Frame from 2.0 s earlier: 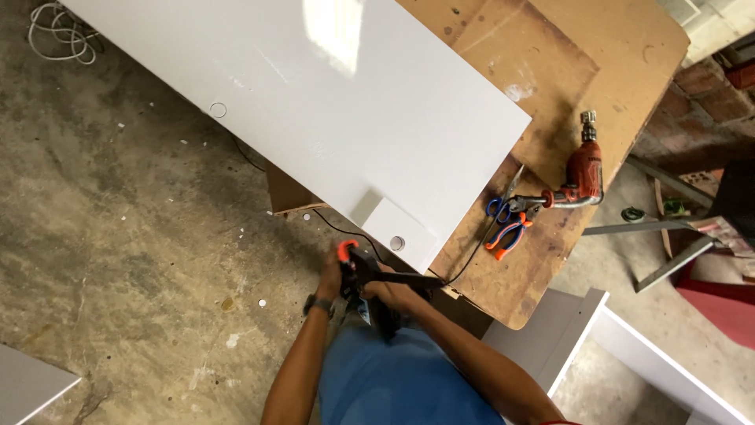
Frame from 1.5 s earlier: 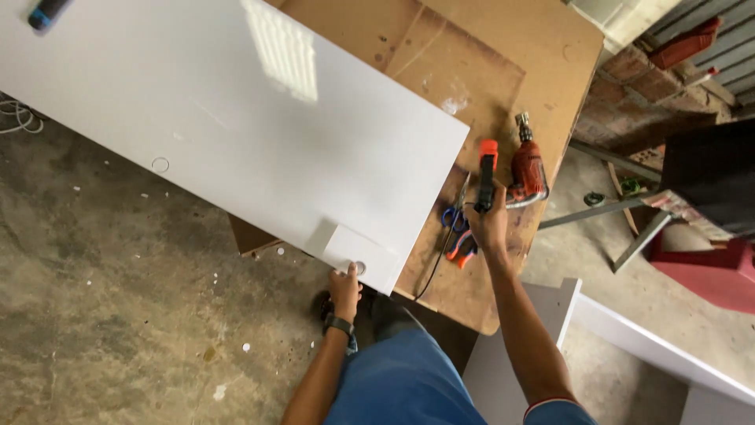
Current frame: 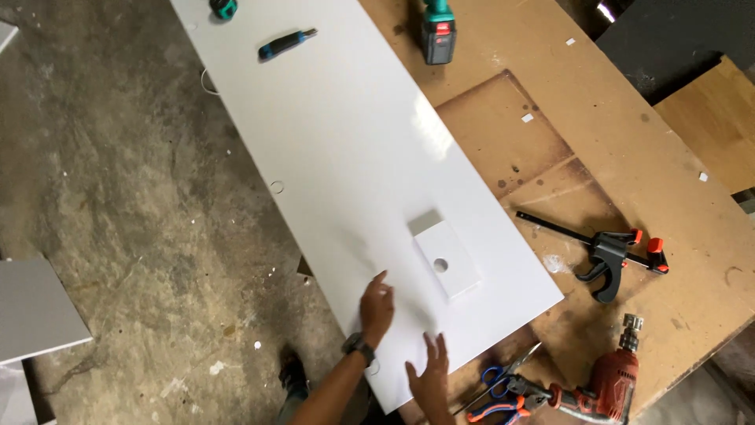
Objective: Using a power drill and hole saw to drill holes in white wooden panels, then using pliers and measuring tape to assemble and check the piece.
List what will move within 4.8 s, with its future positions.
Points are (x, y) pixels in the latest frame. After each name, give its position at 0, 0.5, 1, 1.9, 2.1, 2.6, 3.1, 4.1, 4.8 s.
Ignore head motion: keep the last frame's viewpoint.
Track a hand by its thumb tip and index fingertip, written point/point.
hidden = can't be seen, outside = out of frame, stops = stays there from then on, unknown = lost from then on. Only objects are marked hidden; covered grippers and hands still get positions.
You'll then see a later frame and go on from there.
blue-handled scissors: (505, 372) (505, 372) (505, 372) (505, 372) (505, 372) (534, 302) (431, 297) (416, 290) (430, 320)
right hand: (408, 360)/(430, 328) (404, 342)/(434, 334) (371, 345)/(386, 332) (519, 354)/(551, 361) (520, 329)/(533, 323) (541, 287)/(553, 293) (432, 308)/(427, 306) (423, 316)/(424, 320) (428, 330)/(432, 330)

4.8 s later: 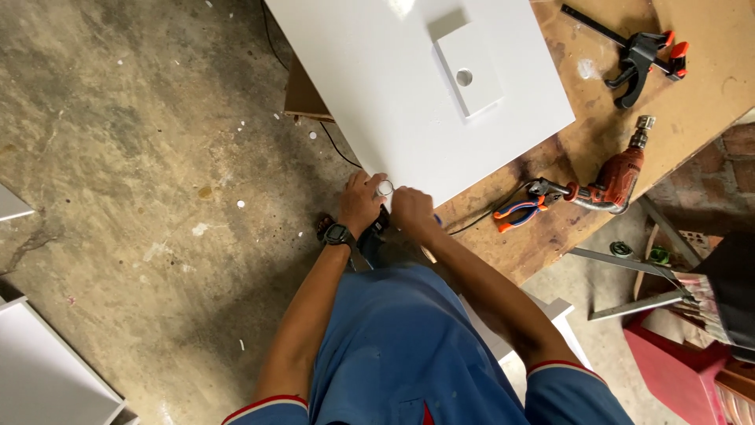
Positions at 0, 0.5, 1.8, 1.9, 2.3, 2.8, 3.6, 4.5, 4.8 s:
blue-handled scissors: (427, 214) (428, 211) (403, 222) (401, 222) (401, 217) (423, 216) (406, 225) (425, 183) (425, 183)
orange and blue pliers: (525, 209) (525, 209) (525, 209) (525, 209) (525, 209) (525, 209) (525, 209) (519, 236) (518, 224)
small white cut-out disc: (385, 188) (385, 188) (385, 188) (385, 188) (385, 188) (376, 188) (280, 135) (211, 151) (211, 151)
left hand: (385, 199)/(385, 177) (386, 200)/(386, 176) (378, 196)/(376, 174) (377, 198)/(375, 176) (376, 195)/(374, 174) (375, 186)/(384, 176) (321, 144)/(301, 142) (370, 200)/(364, 196) (364, 197)/(357, 193)
right hand: (402, 207)/(406, 207) (410, 205)/(408, 208) (386, 204)/(390, 208) (387, 196)/(389, 207) (386, 200)/(384, 212) (410, 188)/(406, 201) (395, 216)/(398, 212) (487, 239)/(516, 253) (479, 227)/(523, 236)

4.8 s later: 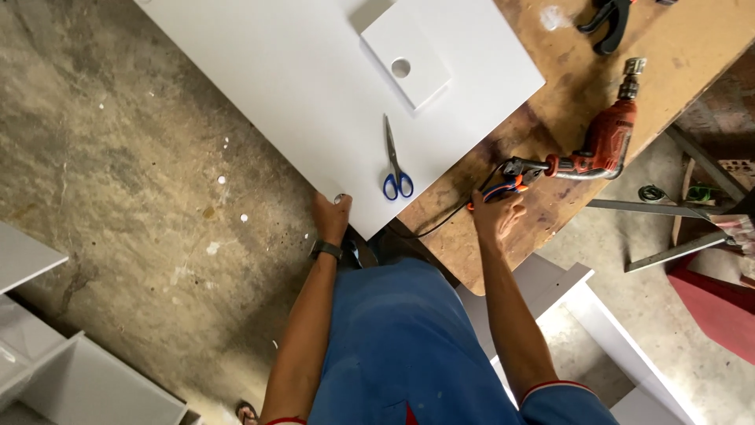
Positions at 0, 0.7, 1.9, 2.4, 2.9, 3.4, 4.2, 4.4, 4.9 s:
orange and blue pliers: (505, 190) (484, 235) (376, 231) (353, 226) (343, 221) (341, 224) (333, 207) (341, 207) (364, 235)
left hand: (347, 198)/(340, 196) (345, 193)/(334, 189) (341, 200)/(333, 191) (339, 193)/(342, 195) (341, 190)/(344, 190) (339, 190)/(341, 191) (341, 192)/(345, 195) (342, 191)/(343, 196) (356, 203)/(359, 203)
right hand: (476, 196)/(524, 195) (485, 236)/(492, 232) (384, 247)/(388, 234) (363, 251)/(373, 235) (359, 244)/(372, 240) (354, 249)/(370, 240) (377, 240)/(379, 225) (378, 233)/(379, 222) (378, 253)/(391, 243)

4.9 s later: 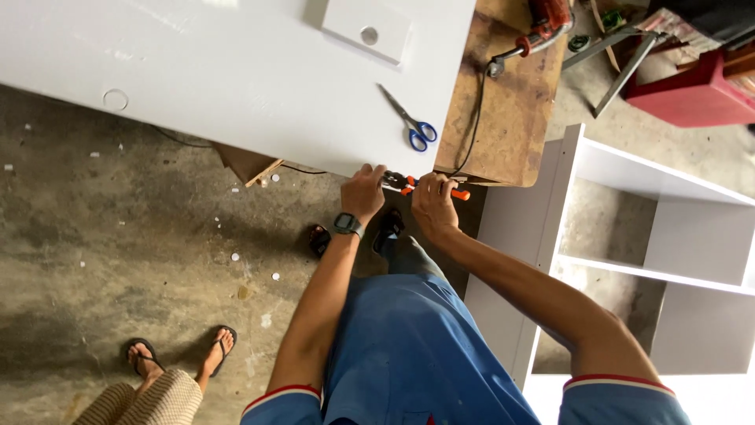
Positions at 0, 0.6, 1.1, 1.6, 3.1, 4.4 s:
orange and blue pliers: (419, 185) (418, 179) (411, 167) (415, 154) (449, 195) (444, 198)
left hand: (378, 171)/(380, 169) (369, 186)/(364, 195) (349, 162)/(357, 172) (356, 161)/(361, 170) (385, 164)/(389, 163) (374, 170)/(375, 163)
right hand: (427, 197)/(431, 181) (429, 197)/(429, 169) (434, 174)/(423, 165) (429, 167)/(426, 164) (456, 223)/(455, 207) (455, 231)/(453, 215)

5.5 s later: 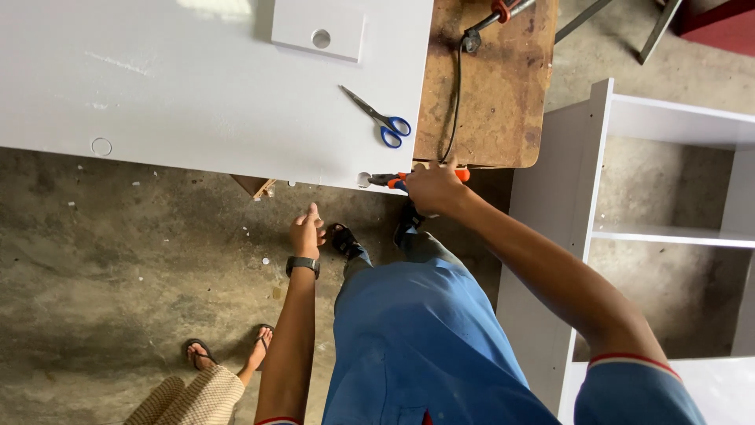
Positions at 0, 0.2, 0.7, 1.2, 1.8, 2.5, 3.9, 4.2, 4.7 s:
orange and blue pliers: (407, 181) (389, 170) (378, 167) (377, 168) (379, 166) (383, 170) (409, 167) (412, 160) (410, 150)
left hand: (316, 205)/(319, 214) (332, 190)/(340, 190) (337, 183)/(346, 190) (339, 181)/(345, 195) (338, 182)/(344, 191) (339, 179)/(348, 188) (362, 194)/(364, 194) (376, 198)/(379, 193) (376, 189)/(377, 186)
right hand: (427, 206)/(418, 189) (403, 193)/(402, 176) (401, 197)/(393, 176) (399, 185)/(388, 171) (399, 184)/(393, 171) (397, 193)/(389, 174) (397, 195)/(413, 176) (399, 191)/(416, 168) (401, 183)/(414, 160)

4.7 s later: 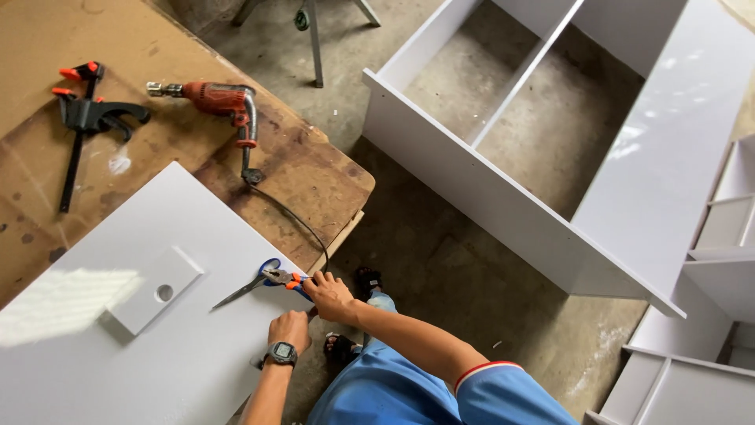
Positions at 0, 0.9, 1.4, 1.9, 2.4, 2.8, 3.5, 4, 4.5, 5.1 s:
orange and blue pliers: (296, 282) (297, 287) (302, 289) (308, 314) (306, 316) (310, 318) (324, 322) (299, 315) (320, 318) (355, 322)
right hand: (313, 312)/(306, 286) (317, 310)/(305, 287) (324, 301)/(308, 288) (325, 316)/(320, 303) (329, 311)/(311, 312) (323, 321)/(305, 318) (341, 328)/(338, 315) (314, 318)/(302, 310) (327, 333)/(318, 321) (368, 336)/(365, 322)

